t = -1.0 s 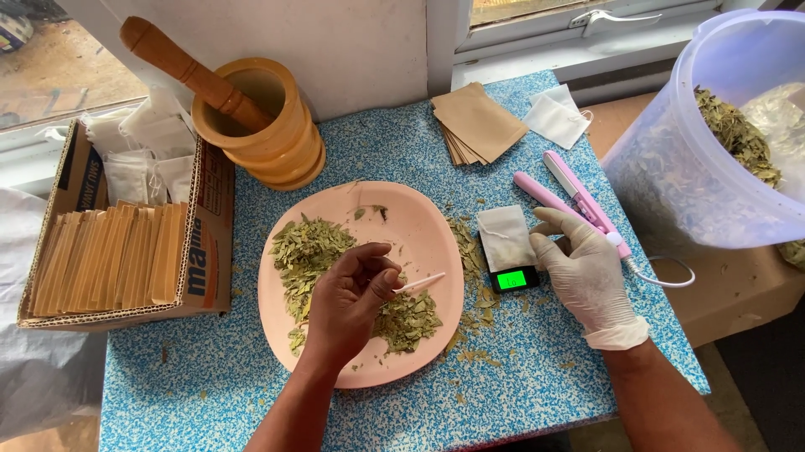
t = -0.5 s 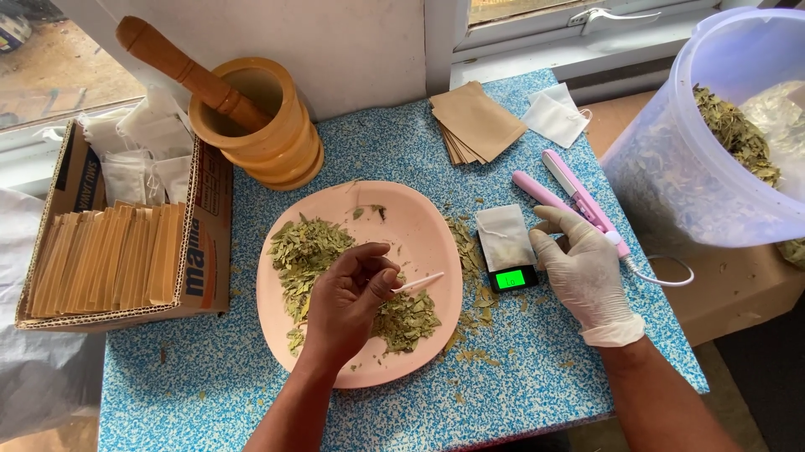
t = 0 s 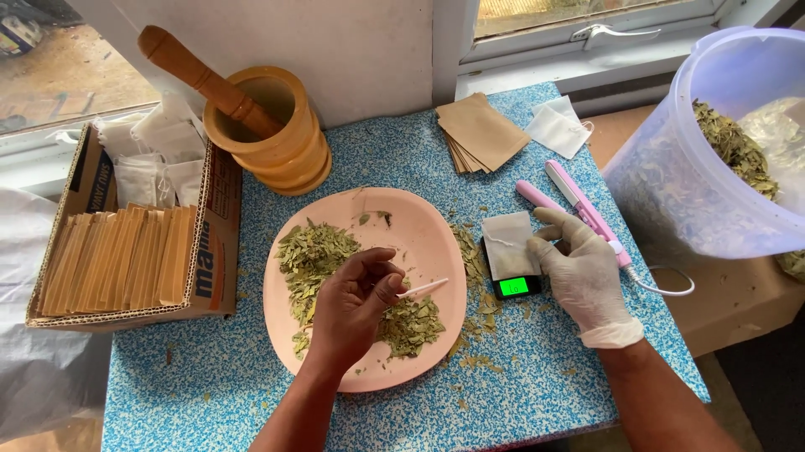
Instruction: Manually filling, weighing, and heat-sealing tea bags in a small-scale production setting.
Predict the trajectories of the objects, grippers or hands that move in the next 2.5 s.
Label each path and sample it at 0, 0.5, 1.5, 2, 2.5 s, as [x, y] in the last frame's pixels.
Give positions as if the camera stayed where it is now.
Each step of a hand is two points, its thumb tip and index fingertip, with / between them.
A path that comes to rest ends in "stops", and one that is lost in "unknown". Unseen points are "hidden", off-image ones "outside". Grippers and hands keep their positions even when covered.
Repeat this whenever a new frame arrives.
white filled tea bag: [509, 245] [460, 260] [388, 262] stops
small white plastic spoon: [421, 289] [418, 291] [404, 294] stops
left hand: [396, 279]/[392, 256] [407, 287]/[396, 250] [379, 274]/[377, 256] [376, 274]/[375, 256] [383, 274]/[381, 259]
right hand: [531, 240]/[535, 210] [464, 265]/[475, 226] [513, 222]/[519, 194] [526, 217]/[531, 189] [529, 220]/[527, 189]

